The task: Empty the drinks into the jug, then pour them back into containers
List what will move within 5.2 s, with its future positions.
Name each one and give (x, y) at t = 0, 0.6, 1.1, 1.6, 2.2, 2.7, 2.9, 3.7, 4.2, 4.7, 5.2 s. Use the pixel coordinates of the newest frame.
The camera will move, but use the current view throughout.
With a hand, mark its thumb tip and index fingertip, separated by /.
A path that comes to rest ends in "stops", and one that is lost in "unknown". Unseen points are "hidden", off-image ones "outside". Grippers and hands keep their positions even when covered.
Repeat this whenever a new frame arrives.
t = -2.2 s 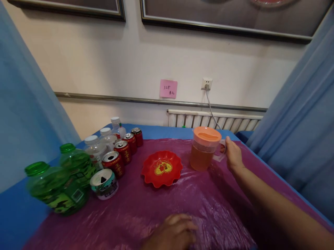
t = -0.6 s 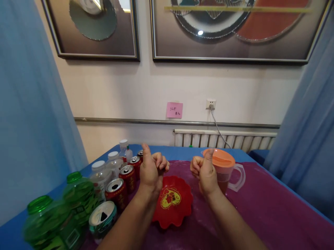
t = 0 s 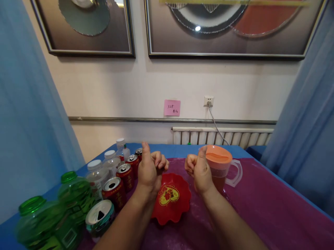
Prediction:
teal drink can: (101, 221) (101, 221) (101, 221) (107, 222) (105, 223) (186, 213) (193, 205) (170, 185) (172, 188) (171, 187) (172, 190)
clear jug with orange lid: (217, 169) (217, 169) (217, 169) (217, 169) (217, 169) (217, 169) (217, 169) (217, 169) (215, 173) (213, 175) (214, 185)
left hand: (143, 139)/(156, 166) (174, 154)/(174, 178) (209, 191)/(199, 214) (118, 225)/(115, 208) (113, 225)/(104, 209) (190, 221)/(180, 185) (196, 222)/(185, 179) (174, 194)/(168, 175) (175, 197)/(171, 178) (175, 198)/(170, 179) (176, 202)/(172, 183)
right hand: (206, 147)/(194, 171) (189, 156)/(184, 178) unknown

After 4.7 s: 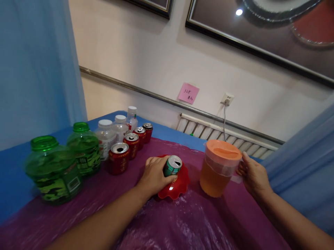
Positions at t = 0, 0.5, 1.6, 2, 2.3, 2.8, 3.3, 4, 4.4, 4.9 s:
teal drink can: (173, 167) (172, 171) stops
clear jug with orange lid: (219, 168) (221, 176) (214, 179) stops
left hand: (175, 177)/(174, 159) (176, 181)/(175, 163) (178, 184)/(177, 165) stops
right hand: (243, 153)/(247, 168) (241, 152)/(249, 168) (225, 154)/(238, 171) (222, 154)/(236, 170) stops

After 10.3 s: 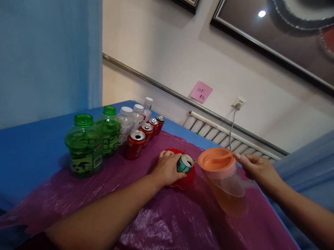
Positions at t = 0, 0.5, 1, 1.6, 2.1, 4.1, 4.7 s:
teal drink can: (185, 165) (185, 164) (185, 165) (185, 164) (186, 164) (188, 161) (196, 163)
clear jug with orange lid: (223, 180) (223, 180) (223, 181) (223, 181) (221, 180) hidden (226, 164)
left hand: (186, 178)/(185, 161) (186, 178)/(185, 161) (186, 178)/(185, 161) (186, 178)/(186, 162) (187, 178)/(186, 161) (183, 171)/(185, 153) (184, 170)/(187, 150)

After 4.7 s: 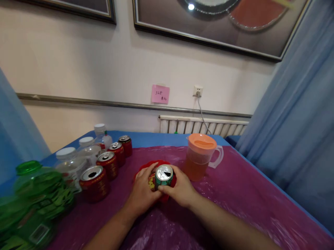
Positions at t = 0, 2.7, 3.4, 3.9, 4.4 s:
teal drink can: (164, 177) (231, 149) stops
red drink can: (95, 184) (95, 184) (79, 191) (174, 173) (167, 183)
left hand: (161, 187)/(159, 164) (156, 181)/(158, 173) unknown
right hand: (160, 189)/(164, 167) (147, 224)/(133, 207) (79, 201)/(88, 174) (175, 181)/(179, 163) (173, 192)/(172, 170)

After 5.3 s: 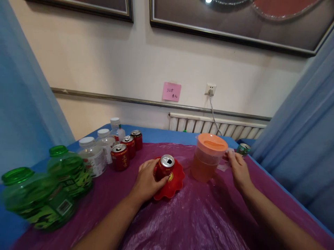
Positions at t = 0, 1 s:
clear jug with orange lid: (208, 158) (205, 165)
right hand: (230, 151)/(228, 154) (215, 139)/(227, 151)

